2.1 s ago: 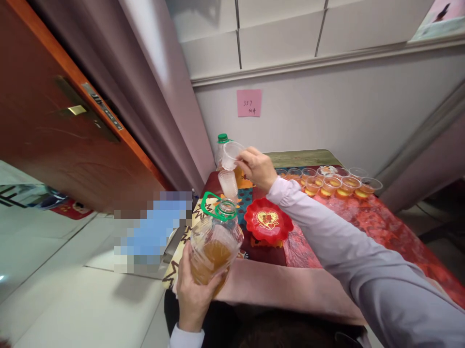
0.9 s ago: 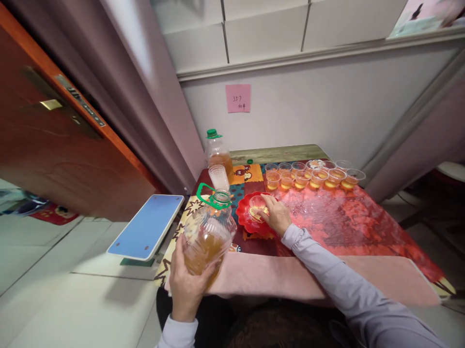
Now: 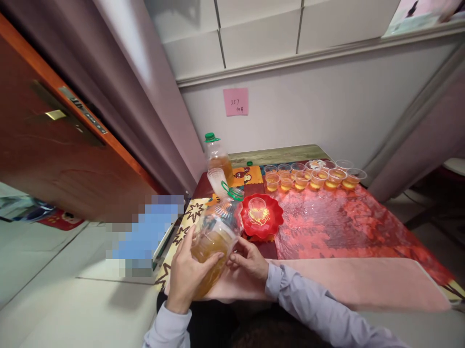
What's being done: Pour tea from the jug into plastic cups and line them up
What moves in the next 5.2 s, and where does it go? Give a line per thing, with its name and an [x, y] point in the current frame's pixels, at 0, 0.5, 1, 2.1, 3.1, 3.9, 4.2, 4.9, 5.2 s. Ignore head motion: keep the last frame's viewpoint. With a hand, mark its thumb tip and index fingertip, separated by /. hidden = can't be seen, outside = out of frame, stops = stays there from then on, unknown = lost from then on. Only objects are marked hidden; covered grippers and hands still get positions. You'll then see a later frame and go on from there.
left hand: [218, 250]/[195, 226] [221, 247]/[205, 218] [221, 247]/[207, 217] [222, 242]/[208, 211] [225, 239]/[210, 211] [225, 237]/[212, 209] unknown
right hand: [230, 257]/[226, 244] [231, 257]/[227, 244] [235, 249]/[228, 243] [236, 245]/[229, 248] stops

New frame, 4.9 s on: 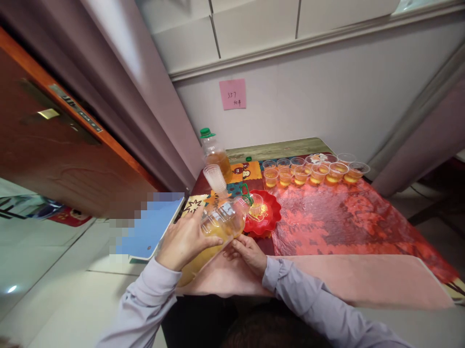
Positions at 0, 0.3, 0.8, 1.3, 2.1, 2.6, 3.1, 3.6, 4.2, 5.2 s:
open clear tea jug with green handle: [215, 233] [215, 233] [216, 233] [216, 233] [216, 233] [216, 233] [216, 232] [209, 240] stops
left hand: [220, 237]/[207, 206] [220, 236]/[207, 207] [219, 236]/[205, 205] [220, 236]/[206, 206] [220, 236]/[205, 206] [219, 236]/[205, 206] [220, 239]/[205, 207] [215, 247]/[189, 223] [215, 249]/[186, 227] [217, 252]/[184, 231]
right hand: [232, 241]/[224, 243] [232, 241]/[225, 243] [232, 241]/[225, 242] [232, 241]/[225, 242] [232, 241]/[225, 244] [232, 241]/[225, 243] [234, 238]/[227, 236] [230, 247]/[226, 231] [265, 223]/[263, 216] [251, 210]/[256, 195]

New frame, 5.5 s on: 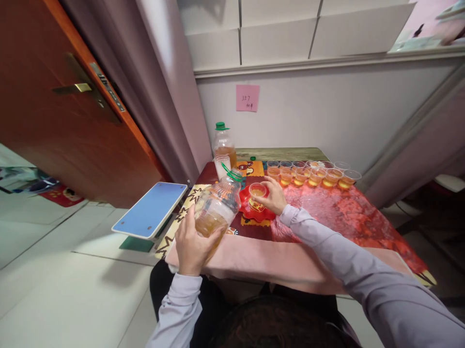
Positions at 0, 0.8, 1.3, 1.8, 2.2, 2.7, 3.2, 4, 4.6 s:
clear plastic cup: [257, 193] [316, 191] [353, 190] stops
clear plastic cup: hidden hidden hidden hidden hidden [223, 165] [223, 145] [256, 196] [257, 195]
left hand: [222, 225]/[194, 204] [221, 224]/[193, 202] [220, 223]/[192, 203] [218, 225]/[190, 205] [216, 229]/[186, 207] [214, 230]/[184, 209] [216, 229]/[186, 208] [216, 226]/[188, 206] [219, 225]/[197, 201]

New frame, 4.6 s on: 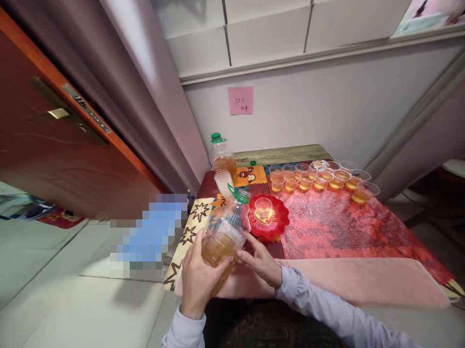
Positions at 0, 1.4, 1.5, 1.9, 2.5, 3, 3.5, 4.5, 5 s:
left hand: [230, 254]/[203, 228] [228, 241]/[216, 211] [228, 241]/[216, 210] [227, 239]/[217, 207] [228, 237]/[219, 203] [230, 236]/[221, 202] stops
right hand: [237, 253]/[234, 230] [246, 230]/[242, 222] [245, 230]/[241, 222] [245, 228]/[240, 223] [246, 226]/[241, 222] stops

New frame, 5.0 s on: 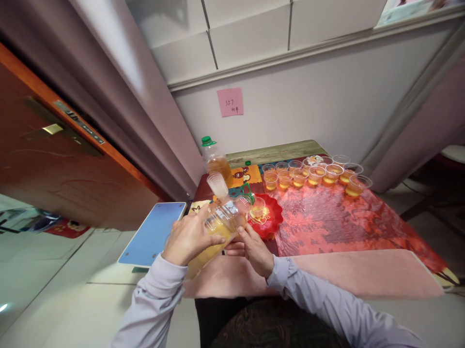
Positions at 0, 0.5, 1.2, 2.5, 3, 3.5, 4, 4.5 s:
open clear tea jug with green handle: [216, 232] [216, 232] [216, 233] [216, 233] [217, 233] [219, 233] [214, 236] [207, 244]
left hand: [223, 236]/[212, 205] [223, 236]/[211, 205] [222, 237]/[212, 204] [223, 237]/[212, 204] [223, 237]/[213, 205] [224, 239]/[211, 208] [219, 256]/[190, 231] [214, 260]/[181, 241]
right hand: [236, 226]/[233, 224] [236, 226]/[233, 224] [236, 226]/[233, 224] [237, 227]/[233, 225] [237, 226]/[234, 225] [238, 227]/[239, 218] [235, 245]/[237, 218] [254, 213]/[261, 195]

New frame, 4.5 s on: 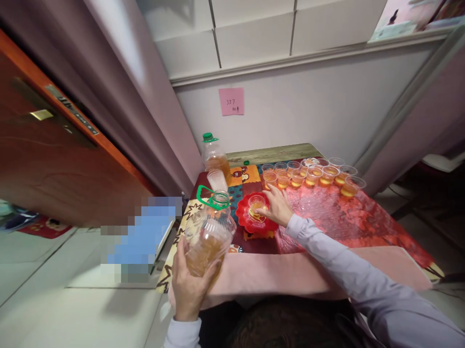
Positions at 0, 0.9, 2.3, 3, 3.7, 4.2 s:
clear plastic cup: [256, 206] [301, 190] [333, 184] [332, 190] stops
clear plastic cup: hidden hidden hidden [216, 182] [216, 180] [229, 177]
right hand: [254, 210]/[261, 193] [291, 191]/[302, 183] [328, 182]/[339, 177] [220, 177]/[219, 177] [217, 180]/[218, 182] [232, 179]/[234, 180]

